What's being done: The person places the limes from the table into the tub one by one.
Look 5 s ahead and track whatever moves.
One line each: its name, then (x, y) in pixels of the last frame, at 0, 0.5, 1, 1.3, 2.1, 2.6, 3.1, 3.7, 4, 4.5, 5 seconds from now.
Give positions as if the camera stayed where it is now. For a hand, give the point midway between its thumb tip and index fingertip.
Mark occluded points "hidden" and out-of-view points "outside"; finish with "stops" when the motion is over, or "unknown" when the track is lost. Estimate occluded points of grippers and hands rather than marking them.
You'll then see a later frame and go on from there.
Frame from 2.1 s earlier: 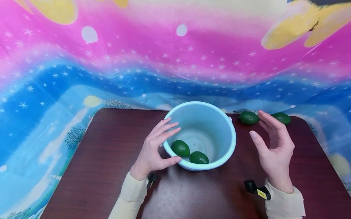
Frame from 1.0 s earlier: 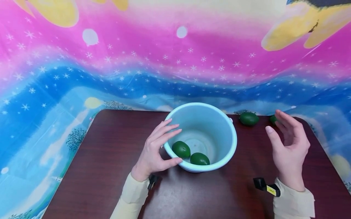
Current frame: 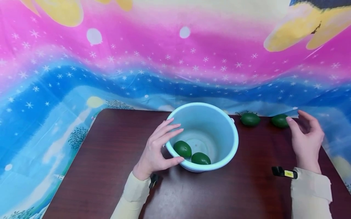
green lime: (281, 121) (281, 121) (281, 121) (281, 121) (281, 121) (282, 121) (282, 121) (285, 121) stops
right hand: (298, 115) (299, 114) (301, 112) (297, 114) (288, 117) (287, 118) (287, 119) (290, 119) (292, 120) stops

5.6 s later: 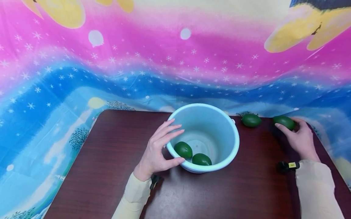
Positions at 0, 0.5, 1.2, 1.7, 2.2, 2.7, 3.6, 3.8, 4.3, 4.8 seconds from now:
green lime: (284, 123) (279, 119) (278, 116) (268, 116) (265, 116) (270, 117) (271, 118) (273, 118) (275, 118) (271, 118)
right hand: (288, 122) (284, 118) (281, 115) (272, 115) (269, 114) (273, 116) (275, 118) (277, 117) (280, 117) (276, 117)

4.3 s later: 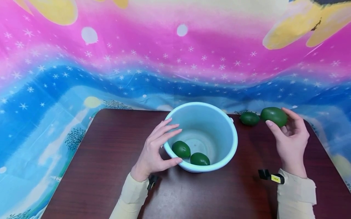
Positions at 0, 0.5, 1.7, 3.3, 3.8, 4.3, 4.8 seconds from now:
green lime: (274, 117) (270, 116) (272, 120) (260, 125) (254, 126) (248, 127) (243, 130)
right hand: (279, 116) (275, 115) (278, 119) (265, 125) (259, 127) (252, 128) (246, 129)

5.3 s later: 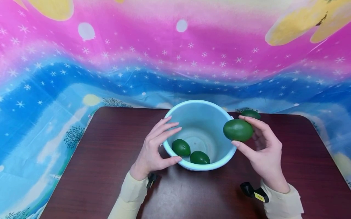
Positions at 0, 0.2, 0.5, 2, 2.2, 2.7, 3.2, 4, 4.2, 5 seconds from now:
green lime: (238, 131) (237, 131) (235, 132) (231, 133) (185, 134) stops

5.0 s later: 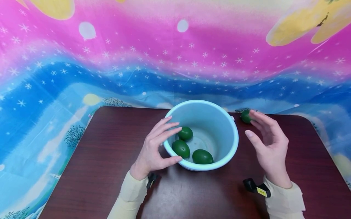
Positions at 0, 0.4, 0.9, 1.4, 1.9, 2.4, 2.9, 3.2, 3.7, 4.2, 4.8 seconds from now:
right hand: (254, 123) (258, 121) (267, 118) (270, 114) (271, 110) (268, 110) (264, 108) (263, 108) (257, 110) (252, 110) (250, 113)

